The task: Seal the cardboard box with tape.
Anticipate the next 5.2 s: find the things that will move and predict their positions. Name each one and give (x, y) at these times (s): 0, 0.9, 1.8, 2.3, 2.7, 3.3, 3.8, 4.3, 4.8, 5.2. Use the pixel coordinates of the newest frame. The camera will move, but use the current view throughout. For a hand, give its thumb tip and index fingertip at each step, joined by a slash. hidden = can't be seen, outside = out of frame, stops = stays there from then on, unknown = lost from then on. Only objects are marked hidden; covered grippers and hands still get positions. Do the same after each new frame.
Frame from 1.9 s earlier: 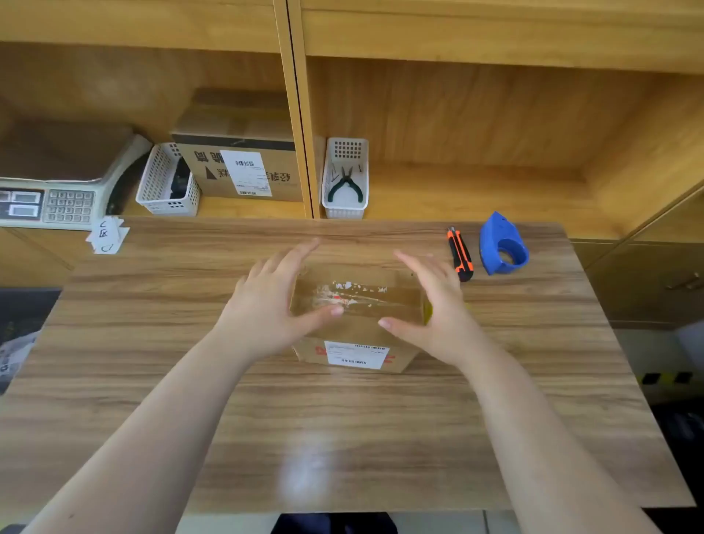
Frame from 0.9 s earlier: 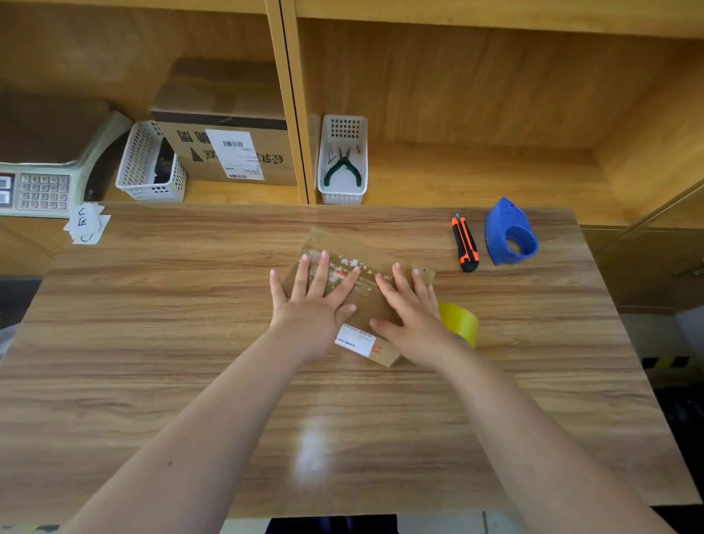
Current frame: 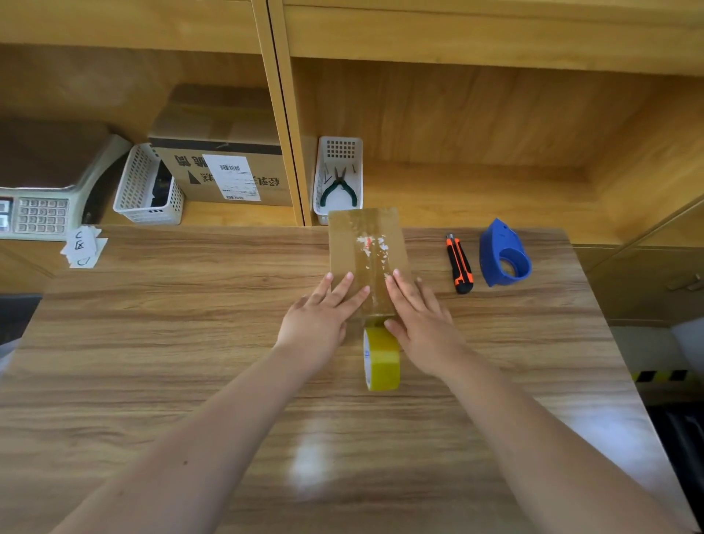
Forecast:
yellowish roll of clear tape: (382, 358) (381, 357) (384, 355) (381, 357) (382, 368) (379, 378) (380, 386) (373, 393) stops
black and orange utility knife: (459, 263) (459, 263) (460, 260) (450, 262) (447, 275) (456, 312) (465, 338) (432, 353) (429, 355) (423, 360)
left hand: (342, 318)/(367, 281) (364, 317)/(327, 298) (397, 338)/(391, 356) (390, 346)/(389, 357) (391, 353)/(389, 363) (389, 361)/(389, 369) (376, 372)/(383, 377) (369, 373)/(378, 380) stops
right hand: (386, 317)/(392, 274) (455, 278)/(469, 270) (463, 273)/(472, 277) (449, 277)/(444, 276) (457, 292)/(447, 286) (460, 311)/(447, 315) (464, 339)/(475, 356) (430, 364)/(464, 360) (427, 362)/(464, 359) (424, 367)/(459, 362)

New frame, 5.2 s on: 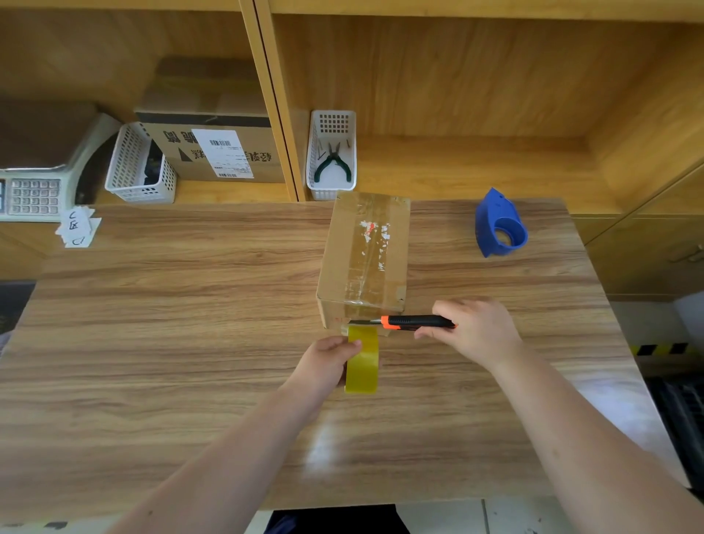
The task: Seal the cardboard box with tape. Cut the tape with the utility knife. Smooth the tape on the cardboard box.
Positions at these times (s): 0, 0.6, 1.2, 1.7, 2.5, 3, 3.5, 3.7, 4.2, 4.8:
yellowish roll of clear tape: (362, 359) (345, 371) (327, 368) (332, 374) (327, 374) (327, 374) (327, 374) (327, 374) (332, 373) (331, 369)
black and orange utility knife: (414, 323) (408, 352) (397, 380) (395, 385) (376, 385) stops
left hand: (359, 342)/(368, 345) (351, 377)/(354, 372) (329, 394)/(337, 384) (340, 376)/(339, 356) (364, 300)/(358, 250) (358, 303)/(358, 248) (346, 297)/(361, 249) (339, 299)/(358, 248) (336, 384)/(346, 337) (355, 394)/(353, 341)
right hand: (415, 330)/(450, 326) (419, 355)/(436, 359) (412, 378)/(414, 381) (409, 385)/(410, 369) (367, 303)/(370, 266) (369, 312)/(370, 266) (379, 309)/(372, 266) (385, 312)/(372, 259) (381, 377)/(370, 339) (353, 385)/(354, 351)

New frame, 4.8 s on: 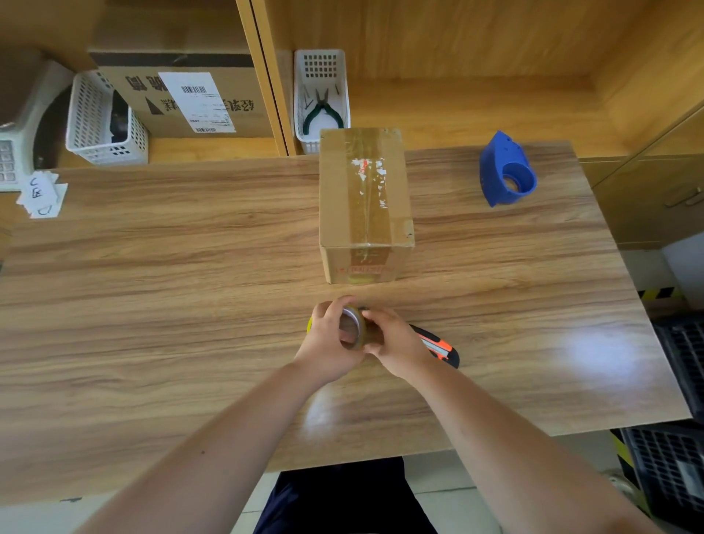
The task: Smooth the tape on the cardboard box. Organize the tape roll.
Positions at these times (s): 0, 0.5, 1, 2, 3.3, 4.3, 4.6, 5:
yellowish roll of clear tape: (340, 329) (361, 342) (377, 337) (376, 339) (370, 329) (379, 292) (374, 293) (360, 299)
left hand: (368, 352)/(361, 299) (377, 347)/(360, 293) (394, 361)/(375, 294) (418, 339)/(372, 303) (364, 247)/(375, 264) (363, 249)/(372, 261) (359, 247)/(368, 258) (346, 247)/(359, 260)
right hand: (363, 344)/(361, 311) (377, 322)/(372, 320) (383, 299)/(380, 306) (395, 258)/(391, 269) (401, 269)/(393, 260) (391, 256)/(387, 234) (390, 254)/(389, 235) (385, 266)/(384, 247)

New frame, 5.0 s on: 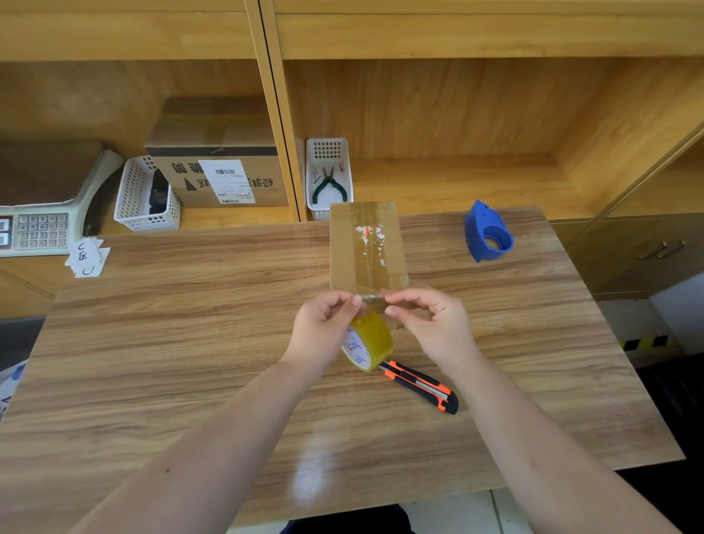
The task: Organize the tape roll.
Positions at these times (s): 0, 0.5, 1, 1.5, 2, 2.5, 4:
yellowish roll of clear tape: (367, 340) (375, 341) (384, 343) (396, 343) (386, 345) (387, 347) (425, 315)
left hand: (355, 298)/(365, 308) (363, 294)/(371, 306) (385, 315)/(380, 313) (397, 319)/(376, 274) (388, 321)/(389, 305) (391, 317)/(391, 315) (438, 352)/(415, 249)
right hand: (387, 313)/(386, 297) (383, 307)/(382, 290) (391, 306)/(392, 296) (397, 309)/(395, 307) (393, 312)/(396, 308) (400, 314)/(403, 307) (431, 256)/(430, 255)

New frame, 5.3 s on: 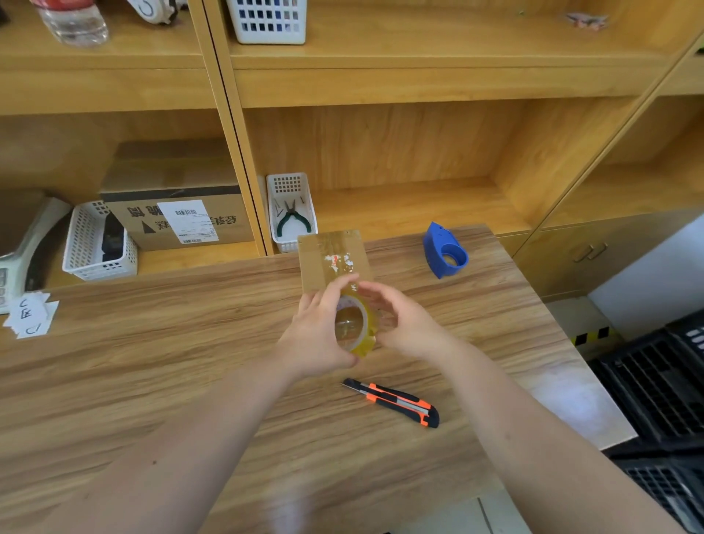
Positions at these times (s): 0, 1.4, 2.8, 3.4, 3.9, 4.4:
yellowish roll of clear tape: (352, 325) (440, 263) (491, 240) (485, 248) (489, 247) (498, 239)
left hand: (360, 364)/(361, 273) (447, 288)/(421, 245) (487, 231)/(483, 231) (490, 231)/(479, 239) (488, 229)/(479, 233) (479, 234)/(479, 227)
right hand: (376, 343)/(356, 287) (445, 288)/(460, 238) (489, 253)/(506, 232) (483, 257)/(506, 239) (488, 255)/(508, 237) (493, 253)/(497, 238)

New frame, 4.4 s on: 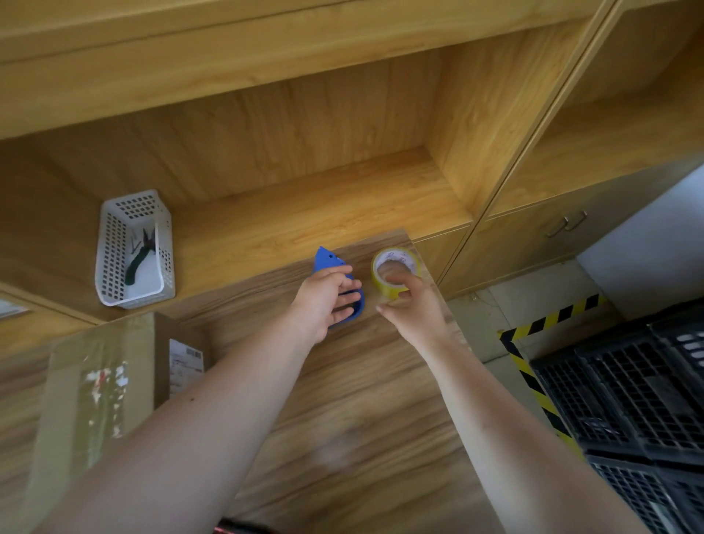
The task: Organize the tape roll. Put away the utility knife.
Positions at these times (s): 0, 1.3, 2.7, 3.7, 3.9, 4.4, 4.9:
black and orange utility knife: (236, 527) (236, 527) outside (272, 477) (278, 457) (284, 415) (283, 381)
left hand: (346, 286)/(354, 269) outside/(204, 533) (225, 532)/(243, 531) (252, 451)/(262, 444) (255, 431)/(262, 423) (261, 386)/(262, 381) (263, 349)/(261, 350)
right hand: (376, 305)/(387, 277) (254, 526)/(254, 488) outside (251, 473)/(248, 508) (260, 457)/(258, 474) (266, 425)/(265, 424) (270, 393)/(271, 380)

